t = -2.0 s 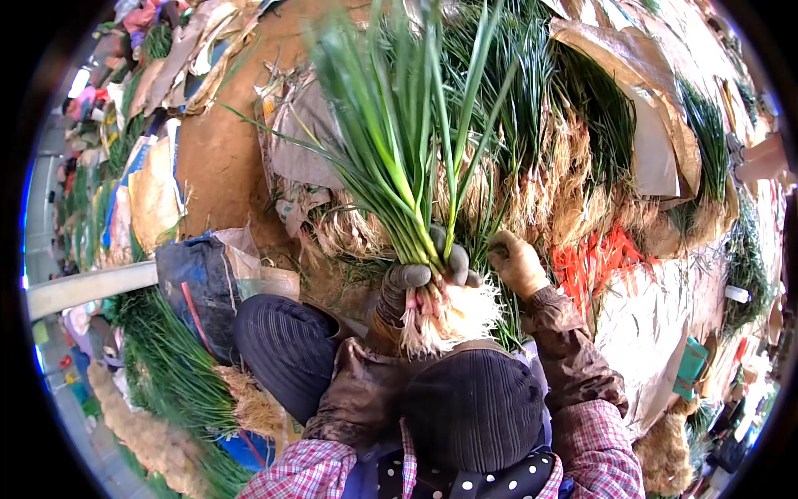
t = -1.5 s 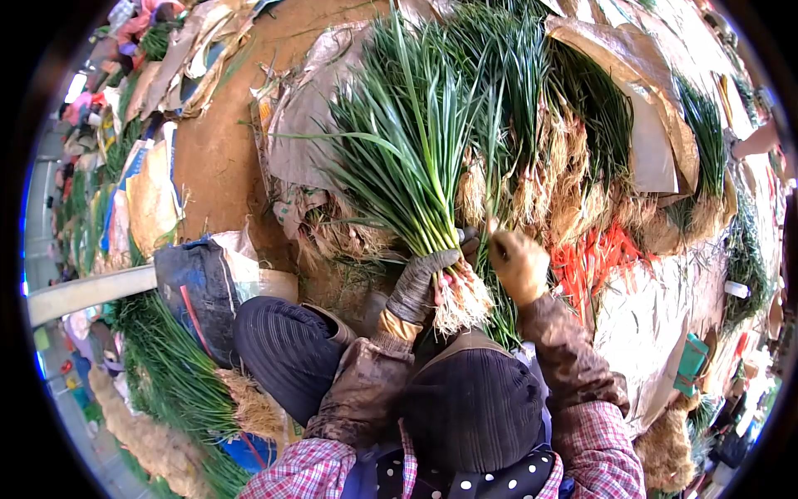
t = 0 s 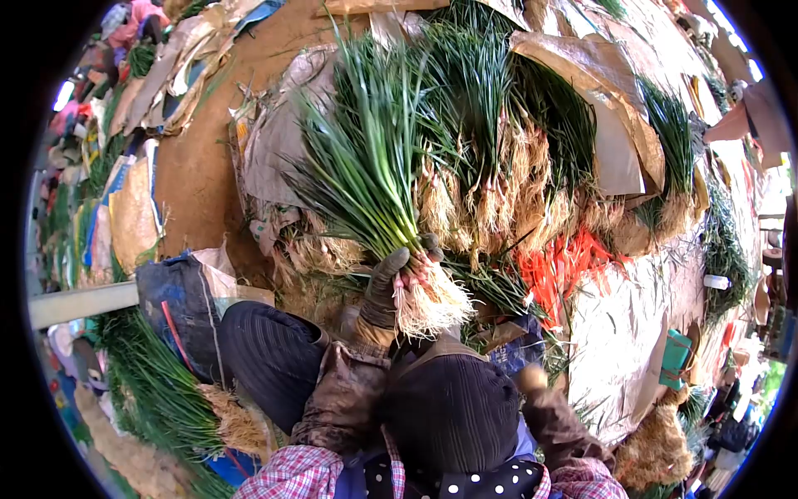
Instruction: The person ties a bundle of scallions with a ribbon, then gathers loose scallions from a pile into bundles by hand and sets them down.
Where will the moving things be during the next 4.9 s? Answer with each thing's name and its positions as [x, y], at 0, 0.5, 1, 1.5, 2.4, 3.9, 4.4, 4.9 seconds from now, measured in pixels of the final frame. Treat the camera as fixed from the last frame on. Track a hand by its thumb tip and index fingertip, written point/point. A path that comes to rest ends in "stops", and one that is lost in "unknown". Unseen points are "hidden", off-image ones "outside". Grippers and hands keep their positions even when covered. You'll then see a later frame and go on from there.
large bunch of scallions: [384, 206] [395, 203] [406, 214] [403, 209] [405, 213] [417, 216] [410, 218] [392, 219]
left hand: [403, 251]/[426, 237] [422, 250]/[436, 237] [441, 267]/[453, 264] [429, 260]/[445, 245] [435, 264]/[446, 251] [413, 270]/[433, 261] [407, 278]/[428, 263] [411, 261]/[426, 246]
right hand: [519, 372]/[524, 376] [495, 151]/[500, 148] [459, 244]/[456, 249] [491, 150]/[501, 155] [491, 206]/[508, 196] [445, 237]/[435, 224] [424, 242]/[423, 243] [461, 247]/[468, 244]

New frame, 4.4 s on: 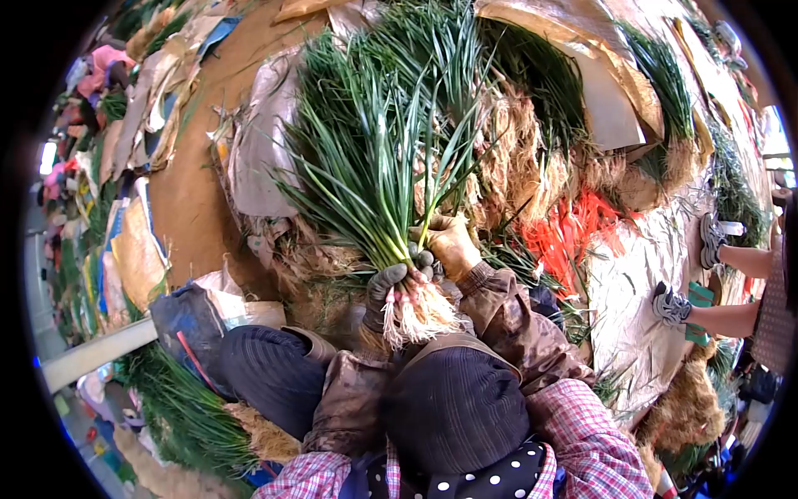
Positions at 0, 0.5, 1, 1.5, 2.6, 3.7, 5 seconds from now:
large bunch of scallions: [387, 212] [373, 214] [391, 217] [385, 217] [359, 207] [373, 213] [384, 216]
left hand: [392, 276]/[414, 256] [399, 255]/[414, 236] [426, 264]/[430, 255] [407, 262]/[426, 248] [381, 267]/[411, 244] [413, 253]/[425, 232] [405, 267]/[419, 263]
right hand: [412, 231]/[412, 233] [456, 228]/[463, 224] [437, 236]/[436, 238] [434, 214]/[423, 212] [456, 238]/[459, 226] [460, 179]/[473, 183] [419, 219]/[416, 219]

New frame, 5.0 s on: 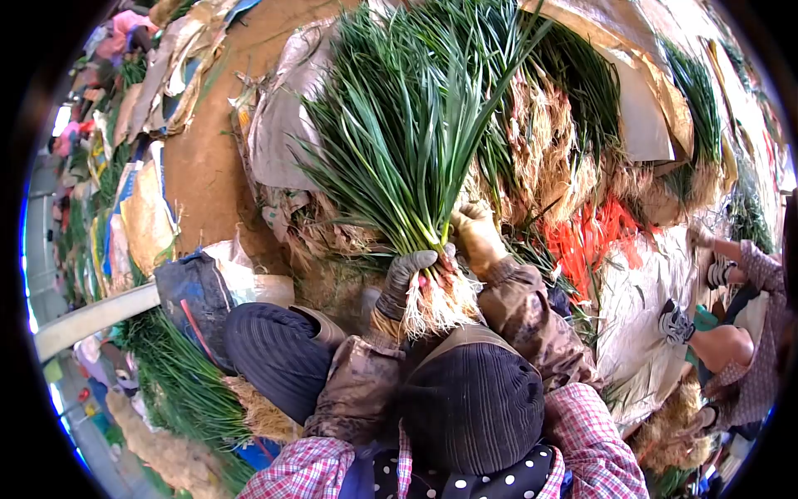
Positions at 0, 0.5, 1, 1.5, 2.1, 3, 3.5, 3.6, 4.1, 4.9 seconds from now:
large bunch of scallions: [414, 200] [408, 204] [415, 202] [414, 194] [411, 199] [419, 200] [426, 206] stops
left hand: [431, 255]/[445, 253] [433, 251]/[450, 227] [444, 251]/[455, 239] [443, 240]/[457, 227] [443, 251]/[453, 241] [444, 255]/[466, 243] [458, 260]/[471, 237] [461, 260]/[476, 241] [451, 258]/[469, 251] [453, 285]/[468, 275]
right hand: [448, 207]/[445, 206] [489, 252]/[503, 239] [472, 239]/[474, 229] [474, 184]/[476, 186] [458, 216]/[454, 217] [499, 311]/[499, 308] [503, 237]/[509, 242] [489, 275]/[486, 263] [479, 223]/[472, 223] [513, 289]/[511, 279]

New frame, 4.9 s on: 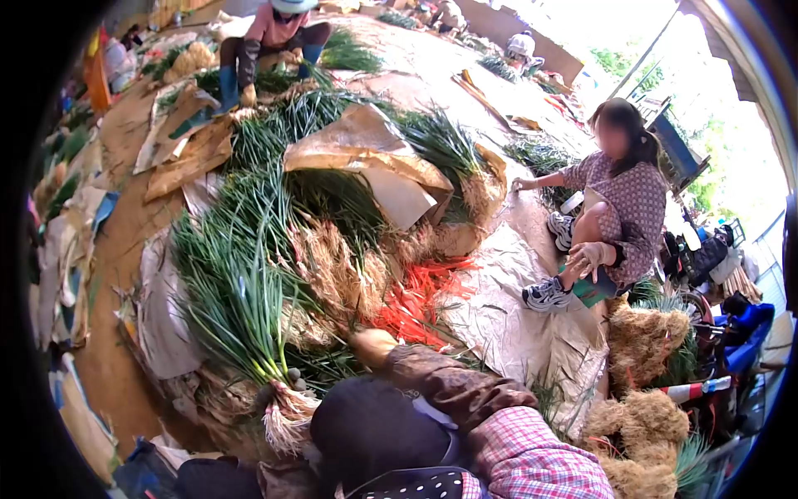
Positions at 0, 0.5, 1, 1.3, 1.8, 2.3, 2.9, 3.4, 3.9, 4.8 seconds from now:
large bunch of scallions: [256, 337] [209, 440] outside hidden hidden outside outside hidden hidden outside
left hand: [295, 375]/[305, 367] [275, 420]/[295, 385] [263, 489]/[239, 469] outside outside outside outside outside outside outside
right hand: [354, 366]/[351, 362] [338, 444]/[332, 399] [272, 477]/[261, 424] outside [274, 465]/[276, 460] [231, 485]/[220, 472] outside outside outside outside

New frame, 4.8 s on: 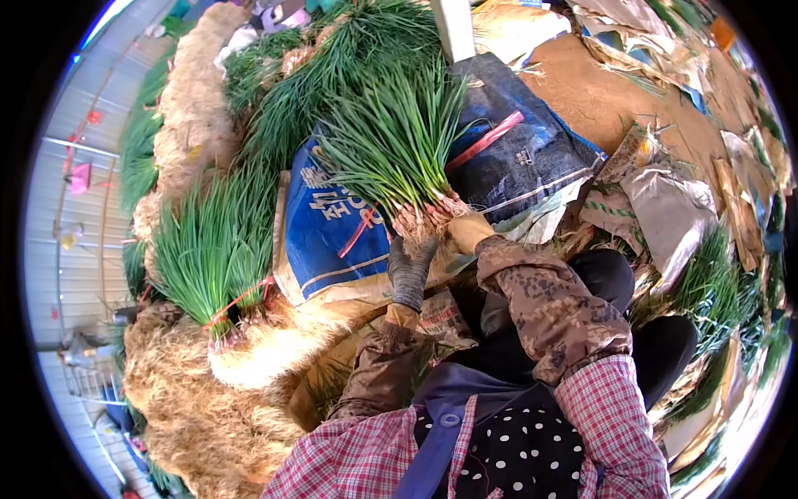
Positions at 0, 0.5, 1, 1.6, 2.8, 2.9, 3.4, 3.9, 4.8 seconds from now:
large bunch of scallions: [405, 160] [399, 153] [404, 136] stops
small bunch of scallions: hidden hidden hidden hidden hidden [668, 376] [668, 366] [668, 359] [665, 375]
left hand: [426, 245]/[406, 236] [456, 227]/[461, 221] [695, 354]/[704, 327] [675, 389]/[676, 380] [643, 393]/[645, 388] [641, 392]/[643, 386] [648, 388]/[643, 389] [653, 384]/[649, 381] [645, 397]/[642, 395]
right hand: [444, 198]/[437, 189] [504, 326]/[506, 314] [650, 487]/[663, 488] [680, 377]/[694, 393] [641, 390]/[639, 398] [641, 387]/[638, 395] [661, 380]/[656, 372] [673, 384]/[671, 390] [660, 382]/[655, 380]

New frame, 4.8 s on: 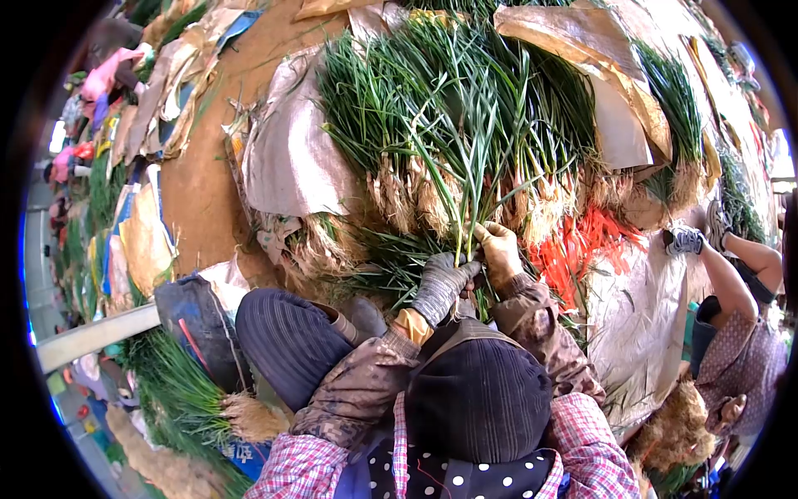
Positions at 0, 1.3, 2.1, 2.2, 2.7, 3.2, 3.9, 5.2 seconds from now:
small bunch of scallions: [464, 212] [460, 205] [452, 200] [452, 201] [463, 210] [439, 207] [447, 204] [372, 166]
left hand: [479, 264]/[476, 265] [474, 254]/[473, 257] [475, 248]/[464, 248] [471, 245]/[466, 248] [472, 256]/[471, 258] [463, 251]/[456, 244] [474, 241]/[472, 247] [459, 227]/[455, 201]
right hand: [473, 222]/[469, 227] [480, 252]/[478, 261] [469, 230]/[477, 229] [466, 226]/[468, 230] [478, 242]/[475, 247] [477, 219]/[493, 228] [508, 228]/[517, 232] [537, 176]/[549, 176]

